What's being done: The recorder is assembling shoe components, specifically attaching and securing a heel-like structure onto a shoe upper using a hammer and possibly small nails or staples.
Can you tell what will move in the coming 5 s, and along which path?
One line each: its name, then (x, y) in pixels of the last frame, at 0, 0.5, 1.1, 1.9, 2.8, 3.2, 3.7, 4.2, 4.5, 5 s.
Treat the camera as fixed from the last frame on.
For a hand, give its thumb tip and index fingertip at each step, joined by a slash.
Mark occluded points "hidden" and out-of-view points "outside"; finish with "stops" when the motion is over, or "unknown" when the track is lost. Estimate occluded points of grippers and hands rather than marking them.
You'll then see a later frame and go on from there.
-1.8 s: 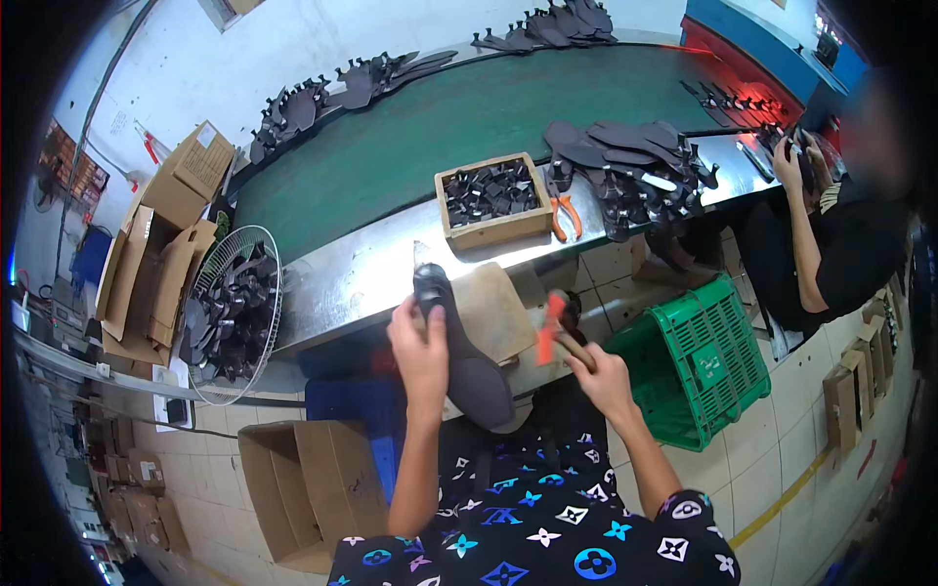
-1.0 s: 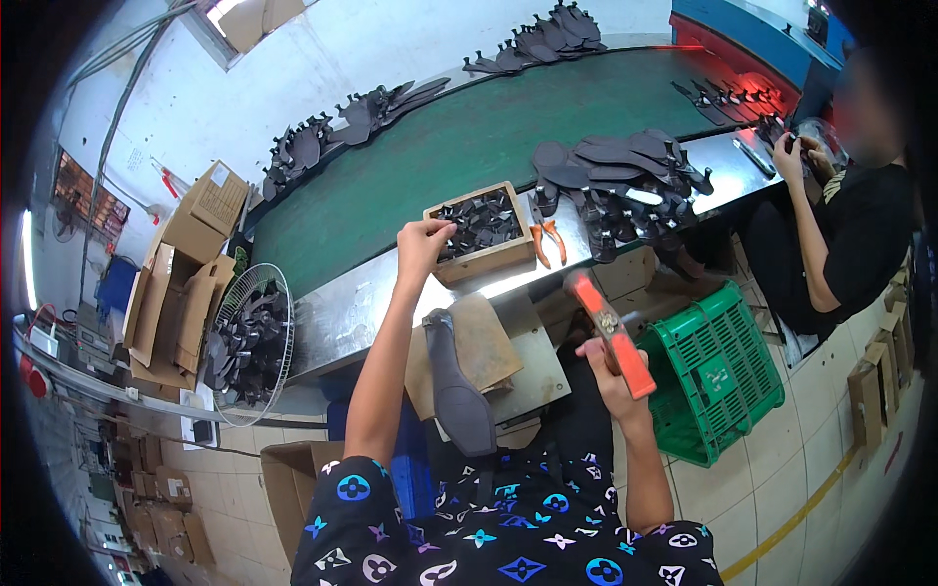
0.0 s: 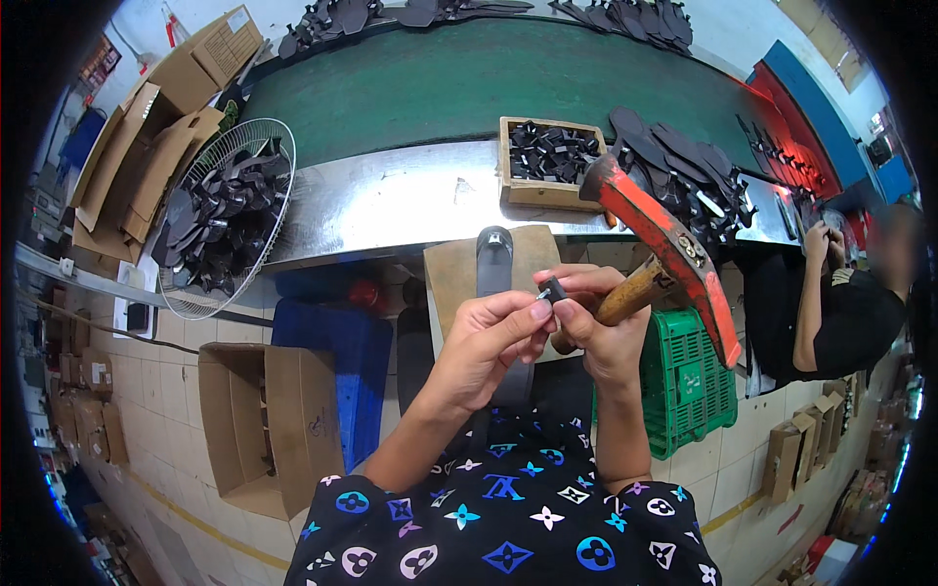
red-headed hammer: (655, 274) (528, 216) (500, 254) (555, 285) (510, 298) (522, 312) stops
black heeled shoe sole: (498, 290) (516, 340) (521, 341) (521, 332) (522, 463) (501, 513) (513, 490) (359, 325) (148, 243) hidden
black heeled shoe sole: hidden hidden hidden hidden hidden hidden hidden (674, 154) (661, 153) (490, 170)
small black heel tip: (551, 290) (507, 243) hidden hidden (544, 393) (578, 475) (547, 421) hidden hidden hidden
left hand: (533, 306)/(548, 314) (504, 261)/(497, 242) (504, 269)/(500, 246) (509, 282)/(474, 206) (540, 421)/(537, 436) (551, 493)/(568, 490) (541, 456)/(543, 449) (265, 280)/(270, 275) (183, 246)/(165, 258) (496, 208)/(481, 128)
right hand: (555, 309)/(559, 285) (518, 251)/(516, 234) (521, 269)/(522, 249) (558, 319)/(560, 291) (548, 331)/(546, 298) (576, 482)/(553, 456) (550, 443)/(506, 402) (608, 272)/(607, 248) (661, 173)/(670, 166) (512, 230)/(482, 178)

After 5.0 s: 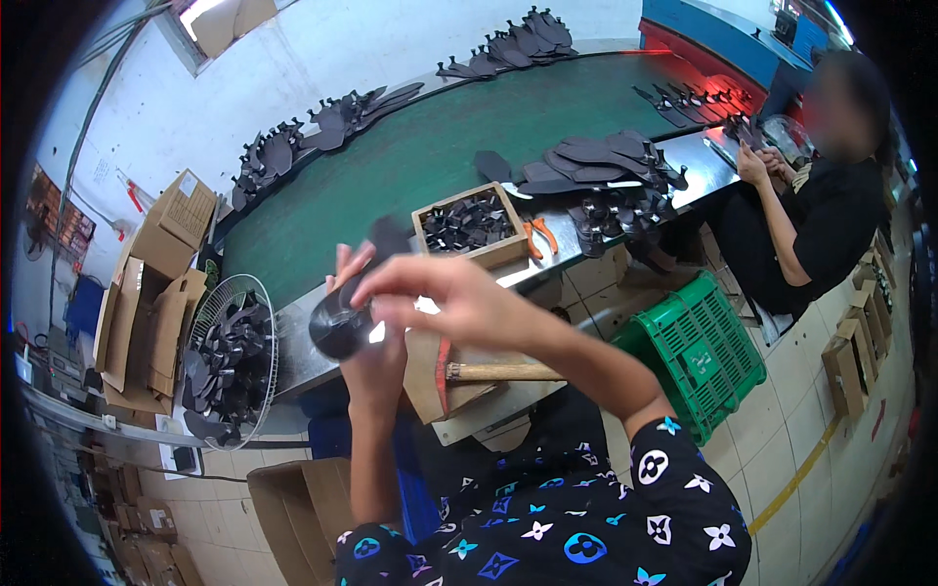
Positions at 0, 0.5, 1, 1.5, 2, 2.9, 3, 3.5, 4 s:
red-headed hammer: (476, 372) (574, 360) (652, 355) (627, 285) (520, 278) (452, 321) (452, 322) (475, 336) (537, 303)
black heeled shoe sole: (356, 293) (460, 375) (466, 386) (466, 386) (467, 384) (500, 395) stops
small black heel tip: hidden hidden hidden (485, 287) (477, 330) hidden hidden hidden (465, 330)
left hand: (402, 304)/(362, 254) (446, 368)/(417, 340) (431, 226)/(434, 226) (464, 288)/(477, 290) (455, 328)/(434, 303) (465, 335)/(458, 323) (465, 333)/(458, 321) (463, 338)/(465, 324) (473, 353)/(442, 307)
right hand: (381, 329)/(363, 296) (579, 390)/(591, 388) (621, 369)/(629, 389) (562, 324)/(556, 297) (482, 333)/(485, 323) (469, 331)/(465, 315) (472, 332)/(469, 313) (500, 369)/(498, 348) (519, 364)/(514, 337)

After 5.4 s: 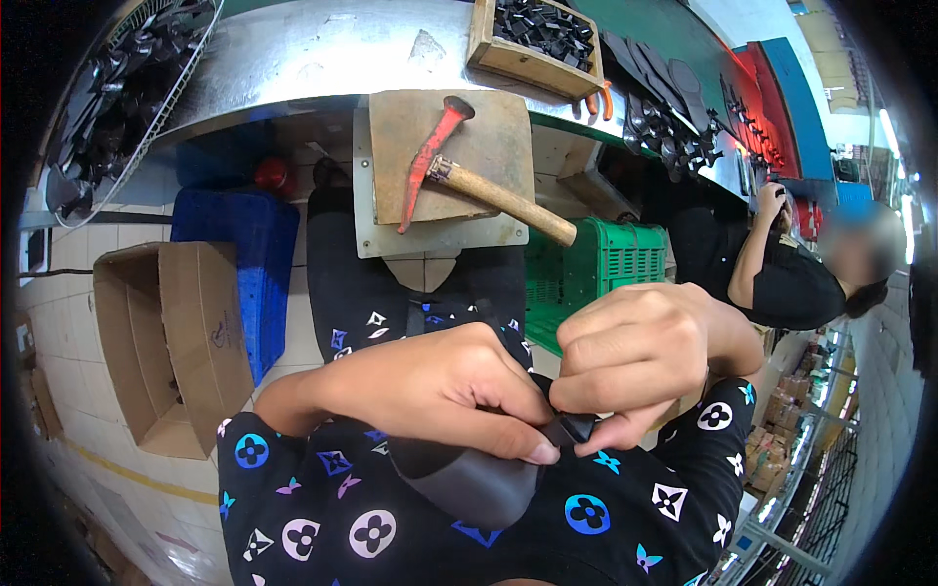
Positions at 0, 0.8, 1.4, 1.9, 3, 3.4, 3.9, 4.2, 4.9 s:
orange-handled pliers: (599, 100) (603, 90) (649, 178) (578, 309) (583, 297) (590, 288) (620, 106) stops
black heeled shoe sole: (476, 476) (445, 327) (471, 365) (491, 402) (499, 376) (498, 366) (489, 386) (519, 408) (544, 476)
small black heel tip: (577, 426) (438, 213) (483, 255) (517, 308) (518, 280) (513, 274) (519, 282) (544, 311) (589, 405)
left hand: (531, 464)/(534, 454) (451, 246)/(458, 255) (495, 284)/(488, 305) (516, 337)/(522, 355) (525, 308)/(529, 332) (521, 303)/(525, 325) (525, 320)/(527, 340) (549, 341)/(556, 357) (581, 444)/(576, 435)
right hand: (575, 441)/(560, 402) (580, 112)/(591, 100) (642, 179)/(627, 205) (610, 354)/(581, 326) (619, 338)/(602, 314) (623, 326)/(602, 310) (617, 110)/(627, 103) (570, 346)/(514, 285) (619, 423)/(575, 406)

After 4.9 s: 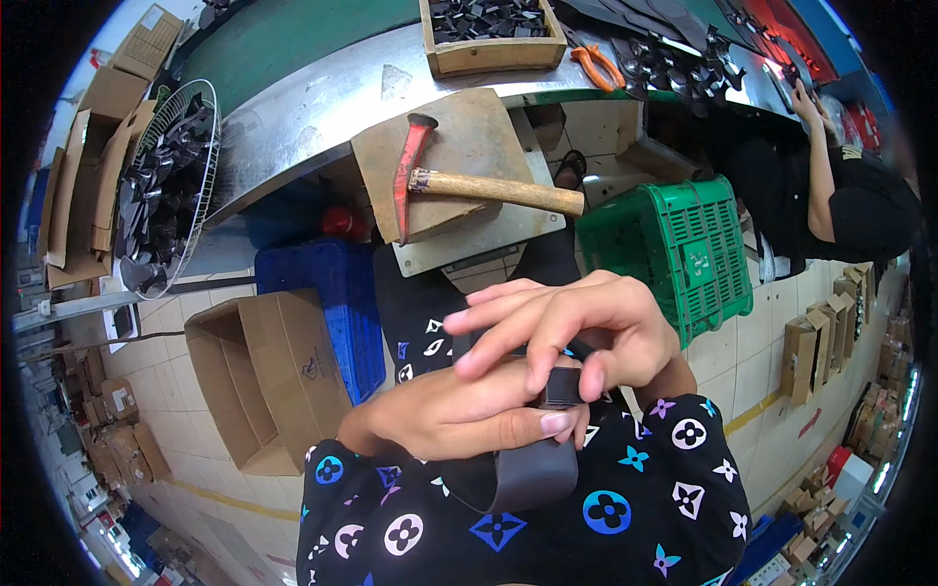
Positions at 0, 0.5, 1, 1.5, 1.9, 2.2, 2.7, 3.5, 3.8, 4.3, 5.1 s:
red-headed hammer: (454, 185) (454, 185) (454, 185) (454, 185) (454, 185) (454, 185) (454, 185) (618, 263) (644, 230) (600, 92) (440, 109)
black heeled shoe sole: (535, 466) (527, 434) (525, 487) (363, 296) (119, 225) hidden hidden hidden hidden hidden hidden
black heeled shoe sole: outside outside outside outside outside outside (375, 120) (444, 203) (444, 203) (444, 203) (471, 230)
small black heel tip: (563, 381) (533, 353) (544, 404) hidden hidden hidden hidden hidden hidden hidden hidden
small black heel tip: hidden hidden hidden hidden hidden hidden hidden hidden outside (479, 135) (445, 136)
left hand: (561, 428)/(575, 419) (536, 376)/(553, 392) (542, 435)/(554, 449) (242, 243)/(280, 236) (134, 235)/(113, 253) (227, 202)/(196, 196) (388, 110)/(354, 80) (437, 4)/(436, 0) outside (463, 147)/(463, 116) (432, 148)/(424, 130)
right hand: (583, 400)/(530, 381) (534, 368)/(502, 355) (542, 440)/(511, 402) (562, 204)/(549, 155) (579, 4)/outside outside (432, 183)/(485, 58) (602, 267)/(596, 283) (609, 232)/(604, 225) (504, 139)/(498, 109) (448, 133)/(451, 119)

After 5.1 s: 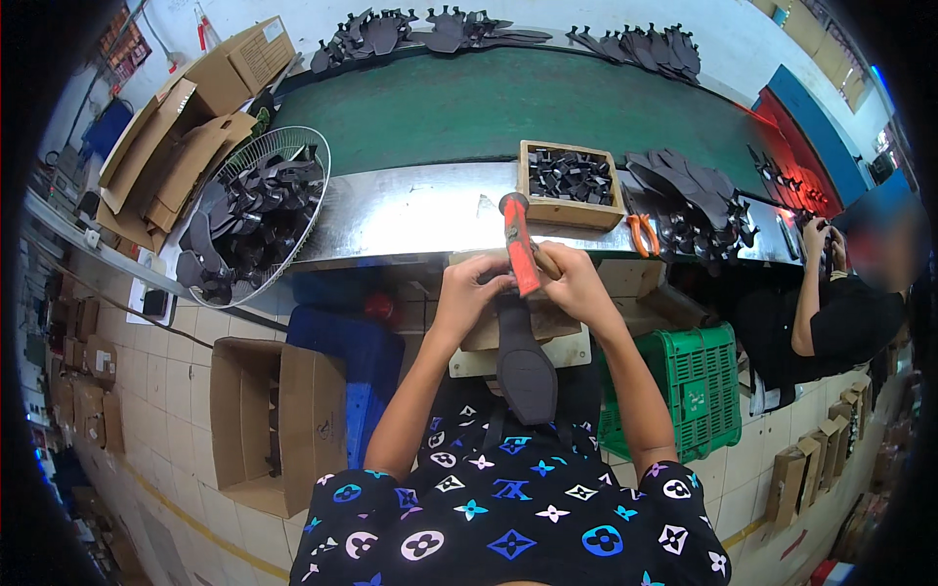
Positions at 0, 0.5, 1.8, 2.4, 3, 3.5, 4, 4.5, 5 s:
red-headed hammer: (528, 252) (566, 254) (545, 288) (550, 313) (550, 313) (550, 313) (550, 313) (608, 371) (646, 370)
black heeled shoe sole: (522, 352) (522, 350) (540, 431) (549, 485) (516, 464) (237, 158) hidden hidden hidden
black heeled shoe sole: hidden hidden hidden hidden hidden hidden (483, 249) (525, 328) (537, 329)
small black heel tip: (530, 277) (514, 270) (544, 357) (570, 397) (555, 398) hidden hidden hidden hidden
left hand: (511, 280)/(507, 263) (510, 282)/(513, 265) (535, 382)/(535, 376) (563, 426)/(579, 447) (548, 419)/(557, 441) (218, 212)/(191, 215) (491, 252)/(478, 189) (512, 261)/(480, 219) (544, 175)/(536, 170)
right hand: (529, 273)/(533, 262) (559, 294)/(555, 278) (562, 301)/(560, 279) (603, 381)/(546, 405) (589, 388)/(537, 406) (720, 222)/(733, 218) (547, 285)/(539, 226) (597, 392)/(610, 402) (617, 372)/(617, 376)

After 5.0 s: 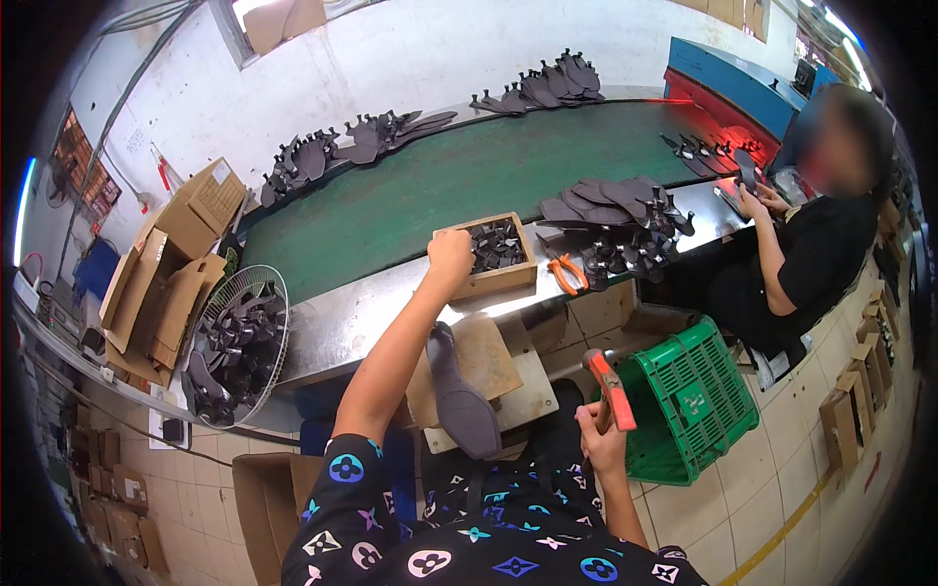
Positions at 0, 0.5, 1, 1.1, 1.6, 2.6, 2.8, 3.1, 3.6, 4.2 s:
red-headed hammer: (608, 398) (592, 322) (519, 342) (525, 341) (476, 300) (437, 346) (446, 325) (452, 354) (502, 335) (456, 359)
black heeled shoe sole: (459, 393) (459, 393) (459, 393) (459, 393) (463, 397) (481, 416) (482, 415) (484, 412) (483, 410) (481, 492)
small black heel tip: hidden (483, 306) (485, 378) (479, 386) (455, 331) (450, 347) (449, 350) (450, 351) (451, 352) (465, 422)
left hand: (466, 253)/(458, 251) (473, 309)/(477, 303) (471, 383)/(463, 359) (467, 386)/(454, 357) (448, 336)/(426, 315) (453, 359)/(440, 350) (454, 359)/(449, 347) (453, 359)/(452, 344) (460, 370)/(427, 321) (467, 444)/(475, 450)
right hand: (580, 410)/(582, 413) (546, 357)/(545, 350) (480, 387)/(481, 371) (487, 389)/(485, 375) (463, 340)/(466, 326) (455, 355)/(453, 339) (460, 358)/(461, 338) (472, 382)/(471, 359) (499, 381)/(490, 345) (485, 374)/(481, 349)

